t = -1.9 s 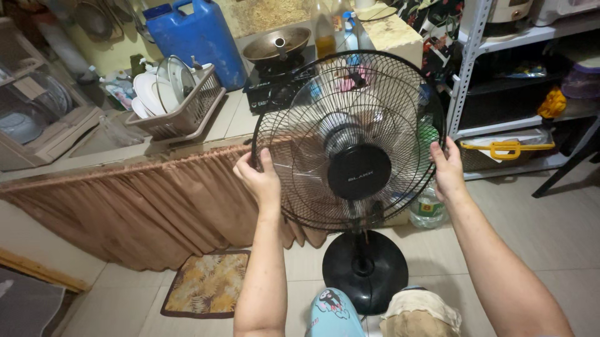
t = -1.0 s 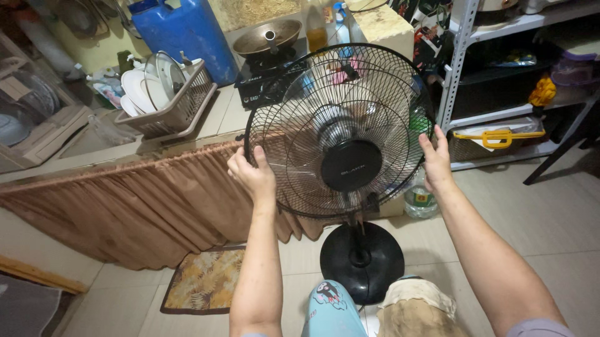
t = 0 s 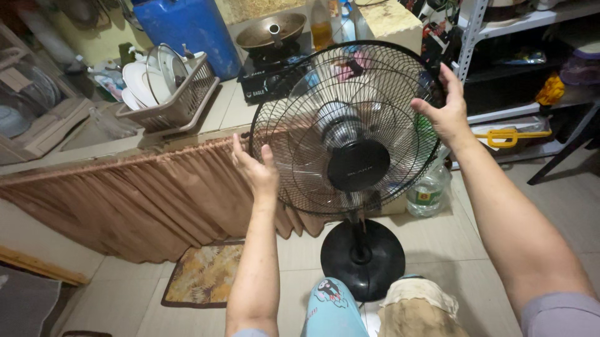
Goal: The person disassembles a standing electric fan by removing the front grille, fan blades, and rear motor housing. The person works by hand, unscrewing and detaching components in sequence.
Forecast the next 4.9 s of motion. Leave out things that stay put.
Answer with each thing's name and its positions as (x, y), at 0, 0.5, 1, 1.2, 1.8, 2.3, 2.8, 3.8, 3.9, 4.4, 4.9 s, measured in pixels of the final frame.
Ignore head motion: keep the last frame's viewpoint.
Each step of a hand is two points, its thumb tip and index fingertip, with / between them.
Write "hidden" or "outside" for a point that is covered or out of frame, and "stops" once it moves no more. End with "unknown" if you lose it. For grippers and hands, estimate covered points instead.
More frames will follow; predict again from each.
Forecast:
left hand: (268, 146)/(233, 135) (269, 143)/(234, 134) (267, 146)/(240, 135) (266, 145)/(245, 137) (276, 180)/(252, 171) (281, 191)/(269, 190) (288, 191)/(270, 190) (300, 204)/(284, 202) (300, 204)/(285, 203) (298, 205)/(286, 201) (306, 209)/(298, 202)
right hand: (410, 104)/(441, 64) (415, 103)/(436, 71) (413, 105)/(436, 71) (414, 104)/(438, 71) (427, 134)/(453, 110) (430, 158)/(429, 154) (431, 153)/(429, 149) (412, 166)/(428, 148) (412, 166)/(429, 149) (412, 165)/(426, 147) (417, 169)/(425, 159)

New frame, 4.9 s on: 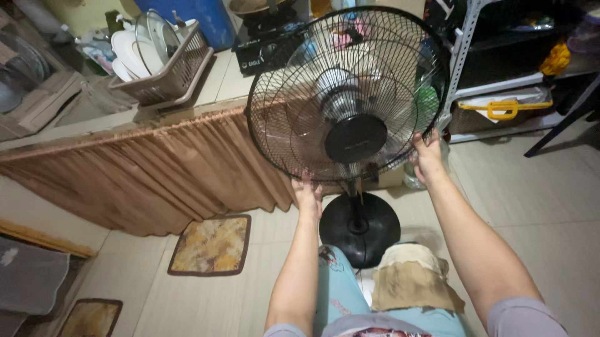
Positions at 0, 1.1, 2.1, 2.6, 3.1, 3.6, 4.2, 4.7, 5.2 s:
left hand: (305, 175)/(297, 169) (342, 231)/(344, 230) (340, 243)/(342, 239) (342, 246)/(343, 242) (344, 248)/(345, 243) (347, 245)/(347, 240) (268, 147)/(253, 137) (242, 101)/(243, 107) (247, 94)/(240, 108)
right hand: (417, 134)/(426, 124) (393, 224)/(391, 221) (387, 248)/(388, 246) (395, 254)/(397, 250) (394, 251)/(395, 248) (393, 248)/(393, 244) (432, 118)/(441, 104) (446, 43)/(441, 46) (449, 43)/(446, 47)

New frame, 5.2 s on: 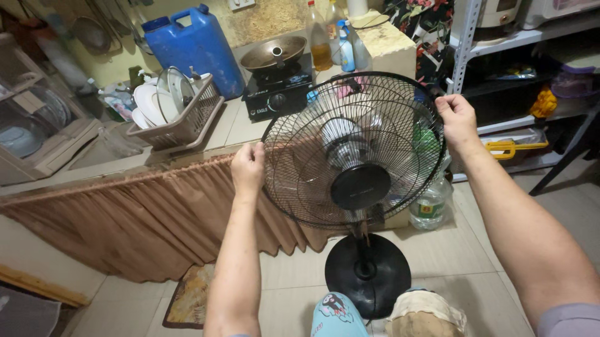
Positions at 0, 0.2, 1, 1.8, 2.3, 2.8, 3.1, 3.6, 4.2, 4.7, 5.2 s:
left hand: (261, 144)/(254, 156) (262, 143)/(253, 154) (263, 144)/(255, 155) (267, 178)/(261, 180) (267, 180)/(260, 181) (267, 179)/(260, 181) (265, 200)/(269, 194) (287, 207)/(293, 199) (276, 213)/(284, 202) (275, 206)/(286, 197) (269, 215)/(277, 201)
right hand: (440, 99)/(437, 103) (439, 100)/(437, 104) (429, 89)/(430, 102) (436, 85)/(440, 93) (438, 165)/(428, 166) (433, 158)/(420, 155) (434, 157)/(422, 153) (434, 158)/(422, 154) (436, 159)/(425, 154) (438, 159)/(429, 155) (447, 166)/(445, 171)

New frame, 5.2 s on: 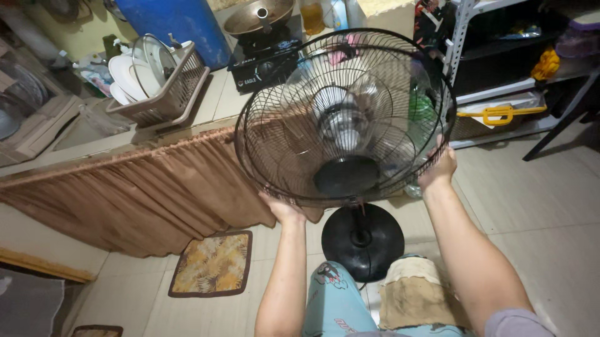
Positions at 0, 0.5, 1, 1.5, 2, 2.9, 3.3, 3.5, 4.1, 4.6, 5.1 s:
black wire front fan grille: (346, 150) (368, 231) (383, 265) (379, 273) (379, 267) (486, 266) (503, 249) (501, 243) (500, 249) (499, 239) (476, 229)
left hand: (260, 193)/(267, 177) (279, 228)/(304, 221) (297, 253)/(308, 242) (298, 262)/(302, 242) (306, 269)/(312, 252) (386, 282)/(392, 270) (398, 277)/(402, 250) (395, 270)/(402, 240) (413, 233)/(414, 225) (421, 199)/(429, 204) (424, 216)/(414, 218)
right hand: (443, 136)/(441, 141) (456, 175)/(453, 184) (453, 215)/(433, 212) (447, 235)/(435, 231) (452, 256)/(446, 244) outside/(598, 241) outside outside outside (595, 300)/(580, 289) (521, 263)/(515, 261)

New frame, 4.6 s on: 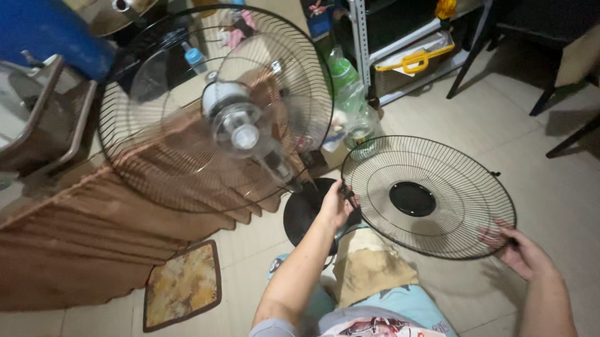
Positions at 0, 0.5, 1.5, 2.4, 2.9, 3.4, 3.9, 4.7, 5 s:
black wire front fan grille: (420, 198) (403, 188) (398, 186) (399, 182) (380, 205) stops
clear plastic fan blades: (239, 126) (239, 126) (239, 126) (239, 126) (239, 126) (239, 126) (229, 136) (212, 137) (219, 132)
translucent blade lock cap: (246, 137) (246, 137) (246, 137) (246, 137) (246, 137) (246, 137) (224, 151) (222, 147) (221, 146)
left hand: (344, 179)/(353, 181) (356, 190)/(350, 192) (379, 202)/(380, 204) (365, 217)/(367, 218) (361, 216)/(363, 214) (281, 204)/(280, 197) (191, 175)/(155, 164) (169, 211)/(114, 226) (170, 180)/(115, 184)
right hand: (504, 230)/(493, 222) (445, 211)/(439, 210) (407, 207)/(414, 204) (419, 207)/(420, 208) (387, 219)/(386, 219) (306, 194)/(306, 189) (214, 168)/(216, 147) (219, 163)/(209, 147) (220, 163)/(208, 148)

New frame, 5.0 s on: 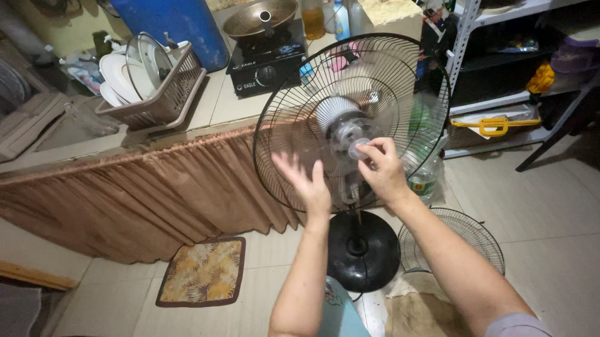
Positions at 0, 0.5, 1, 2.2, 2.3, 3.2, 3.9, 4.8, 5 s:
left hand: (320, 163)/(277, 153) (319, 174)/(281, 166) (316, 170)/(288, 158) (328, 132)/(306, 112) (327, 131)/(313, 109) (367, 215)/(358, 197) (343, 170)/(337, 153) (354, 191)/(344, 172) (349, 175)/(341, 152)
right hand: (361, 162)/(359, 147) (362, 162)/(358, 147) (362, 162)/(357, 149) (364, 168)/(351, 160) (364, 169)/(351, 158) (358, 151)/(374, 153) (362, 166)/(361, 149) (355, 155)/(370, 148) (356, 155)/(372, 150)

